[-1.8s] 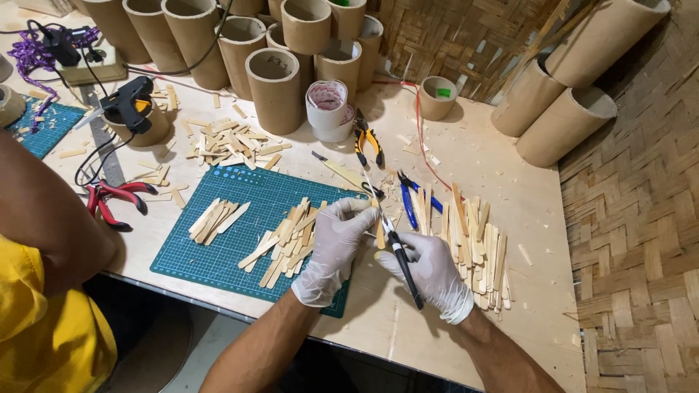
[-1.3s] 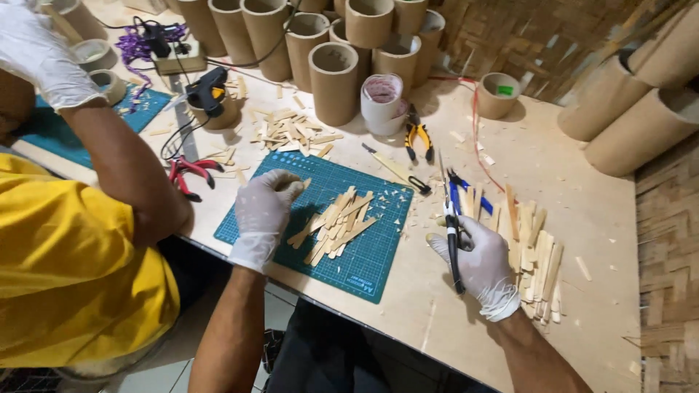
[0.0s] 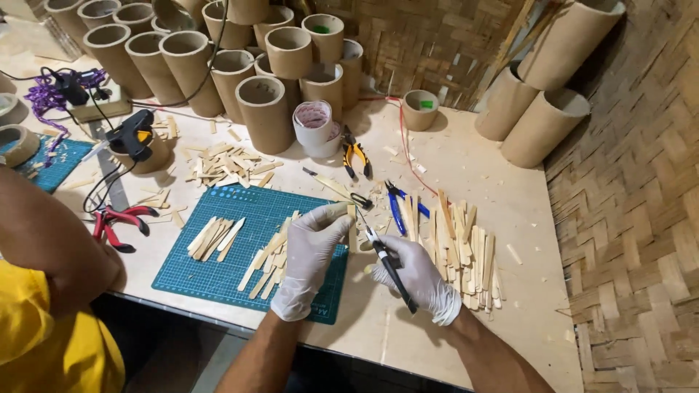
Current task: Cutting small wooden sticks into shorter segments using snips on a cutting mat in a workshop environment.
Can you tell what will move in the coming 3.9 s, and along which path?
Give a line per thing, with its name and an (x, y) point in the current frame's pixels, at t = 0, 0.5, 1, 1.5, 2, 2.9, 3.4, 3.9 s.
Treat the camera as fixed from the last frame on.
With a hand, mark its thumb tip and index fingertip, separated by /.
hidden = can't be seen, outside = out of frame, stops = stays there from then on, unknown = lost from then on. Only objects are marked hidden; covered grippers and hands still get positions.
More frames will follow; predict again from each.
black-and-white handled scissors: (379, 247) (373, 245) (376, 246) (383, 233) (375, 244) stops
left hand: (354, 218)/(348, 206) (355, 218)/(349, 211) (359, 219)/(352, 212) (339, 210)/(337, 203) (351, 211)/(346, 211) (357, 217)/(353, 214) stops
right hand: (363, 271)/(365, 248) (359, 272)/(361, 252) (362, 266)/(369, 254) (364, 255)/(374, 239) (359, 273)/(364, 252) (358, 265)/(361, 250) (353, 266)/(357, 252) (353, 268)/(360, 258)

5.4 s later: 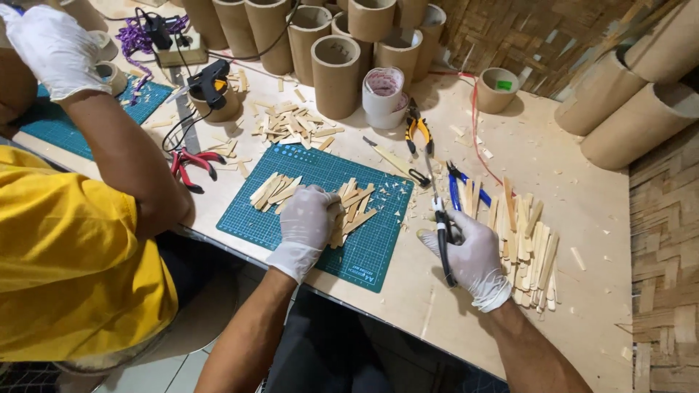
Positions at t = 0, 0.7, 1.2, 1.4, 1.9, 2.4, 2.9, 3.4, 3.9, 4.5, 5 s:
black-and-white handled scissors: (440, 215) (444, 216) (452, 219) (461, 213) (436, 226) (436, 228) (435, 229) (433, 229) (436, 230) (431, 227) (445, 216)
orange-brown wooden craft stick: hidden (348, 199) (425, 216) (432, 211) (418, 210) (418, 212) (417, 214) (418, 215) (419, 220) (414, 217) (400, 195)
left hand: (339, 208)/(339, 202) (342, 209)/(347, 194) (438, 218)/(427, 199) (448, 210)/(438, 200) (425, 201)/(416, 192) (423, 201)/(414, 192) (424, 201)/(415, 194) (425, 198)/(414, 192) (426, 209)/(416, 202) (423, 201)/(415, 197) (407, 195)/(401, 187)
right hand: (422, 231)/(432, 216) (425, 232)/(434, 213) (426, 233)/(445, 200) (431, 225)/(446, 201) (423, 247)/(420, 227) (415, 250)/(417, 227) (417, 246)/(416, 224) (415, 247)/(420, 234) (412, 245)/(420, 237) (411, 241)/(420, 230) (422, 228)/(431, 215)

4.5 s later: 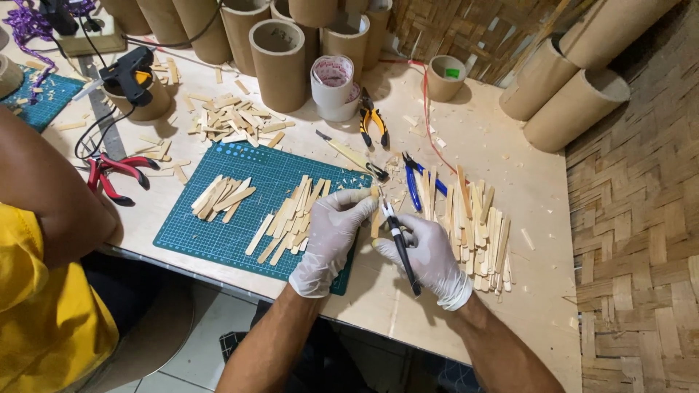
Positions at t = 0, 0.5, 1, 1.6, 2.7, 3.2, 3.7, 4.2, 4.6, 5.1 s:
black-and-white handled scissors: (392, 222) (405, 209) (395, 220) (394, 221) (394, 219) (403, 211) (399, 211) (399, 212) (396, 217) (387, 230)
orange-brown wooden craft stick: (375, 212) (358, 190) (369, 203) (376, 207) (372, 202) (352, 189) (295, 197) (243, 204) stops
pale wooden craft stick: hidden hidden hidden hidden hidden hidden hidden hidden (295, 199) (364, 212)
left hand: (382, 195)/(374, 191) (365, 190)/(358, 181) (372, 187)/(367, 184) (378, 191)/(371, 189) (375, 191)/(372, 186) (359, 194)/(348, 184) (281, 211)/(277, 204) (287, 217)/(287, 209) (293, 204)/(290, 200) (370, 211)/(366, 202)
right hand: (373, 239)/(381, 225) (383, 224)/(391, 209) (376, 245)/(381, 227) (375, 241)/(378, 225) (378, 243)/(379, 227) (385, 230)/(389, 217) (379, 230)/(388, 210) (381, 234)/(387, 215) (383, 237)/(385, 217) (369, 252)/(374, 243)

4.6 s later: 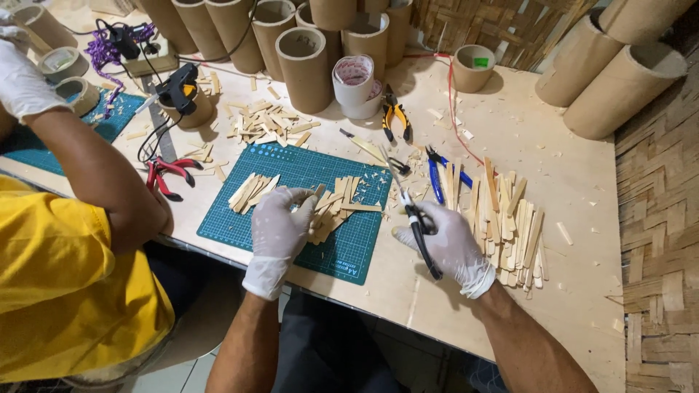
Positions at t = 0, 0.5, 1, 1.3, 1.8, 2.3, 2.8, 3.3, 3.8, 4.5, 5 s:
black-and-white handled scissors: (412, 212) (399, 222) (397, 224) (400, 224) (403, 223) (412, 209) (404, 218) (400, 218) (401, 218) (403, 220) (407, 212)
pale wooden craft stick: (316, 195) (378, 206) (376, 205) (379, 207) (383, 205) (372, 191) (364, 183) (379, 199) (378, 198) (383, 204) (375, 198)
left hand: (314, 200)/(312, 197) (383, 205)/(380, 197) (378, 203)/(377, 198) (383, 202)/(382, 203) (387, 202)/(382, 195) (369, 191)/(377, 185) (367, 180)/(368, 178) (385, 186)/(382, 186) (383, 189)/(383, 188) (385, 190)/(384, 190) (377, 189)/(377, 190)
right hand: (398, 231)/(401, 212) (381, 243)/(387, 235) (381, 246)/(383, 228) (382, 238)/(385, 225) (392, 240)/(392, 229) (392, 227)/(400, 214) (388, 240)/(391, 218) (384, 244)/(387, 227) (386, 242)/(387, 225) (387, 238)/(392, 224) (389, 231)/(393, 215)

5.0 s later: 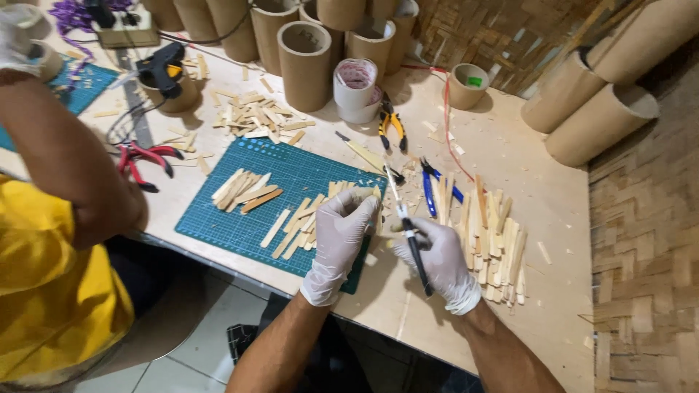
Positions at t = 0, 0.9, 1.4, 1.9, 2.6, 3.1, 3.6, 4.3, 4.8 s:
black-and-white handled scissors: (406, 224) (422, 214) (422, 214) (415, 215) (449, 211) (412, 220) (398, 229) stops
pale wooden craft stick: hidden hidden hidden (338, 162) (420, 220) (378, 206) (378, 207) (379, 211) (381, 212)
left hand: (380, 198)/(379, 200) (336, 231)/(332, 217) (342, 209)/(340, 215) (337, 163)/(346, 153) (409, 229)/(413, 223) (385, 200)/(380, 195) (382, 199)/(379, 194) (386, 203)/(378, 203) (386, 207)/(377, 204)
right hand: (388, 242)/(391, 226) (402, 225)/(415, 215) (402, 223)/(415, 211) (397, 234)/(409, 207) (419, 221)/(438, 191) (396, 248)/(398, 230) (385, 254)/(384, 239) stops

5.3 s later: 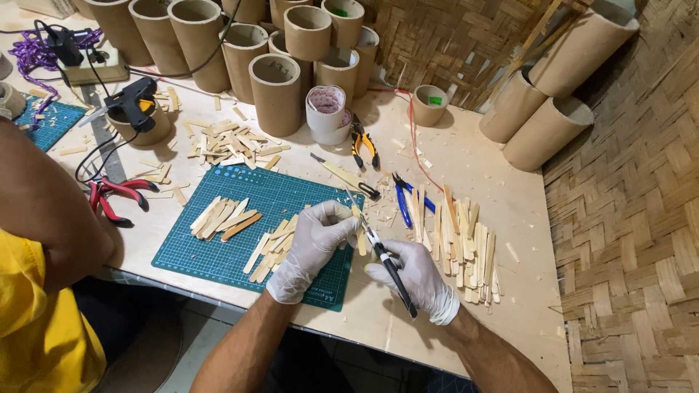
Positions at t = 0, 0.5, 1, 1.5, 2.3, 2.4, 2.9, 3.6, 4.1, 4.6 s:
black-and-white handled scissors: (378, 247) (382, 245) (382, 244) (391, 230) (382, 241) stops
pale wooden craft stick: (359, 229) (365, 236) (366, 236) (353, 209) (365, 224) (363, 225) (364, 227) (366, 227) stops
left hand: (364, 224)/(356, 222) (369, 231)/(362, 229) (372, 230)/(364, 229) (351, 206)/(355, 201) (366, 219)/(355, 202) (364, 218)/(354, 201) (366, 220)/(356, 203) (367, 219)/(357, 206) (367, 220)/(358, 207) (372, 225)/(364, 211)
right hand: (361, 268)/(368, 260) (365, 262)/(369, 254) (362, 262)/(368, 255) (371, 246)/(377, 231) (366, 262)/(368, 245) (368, 264)/(368, 244) (366, 267)/(365, 245) (367, 260)/(369, 244) stops

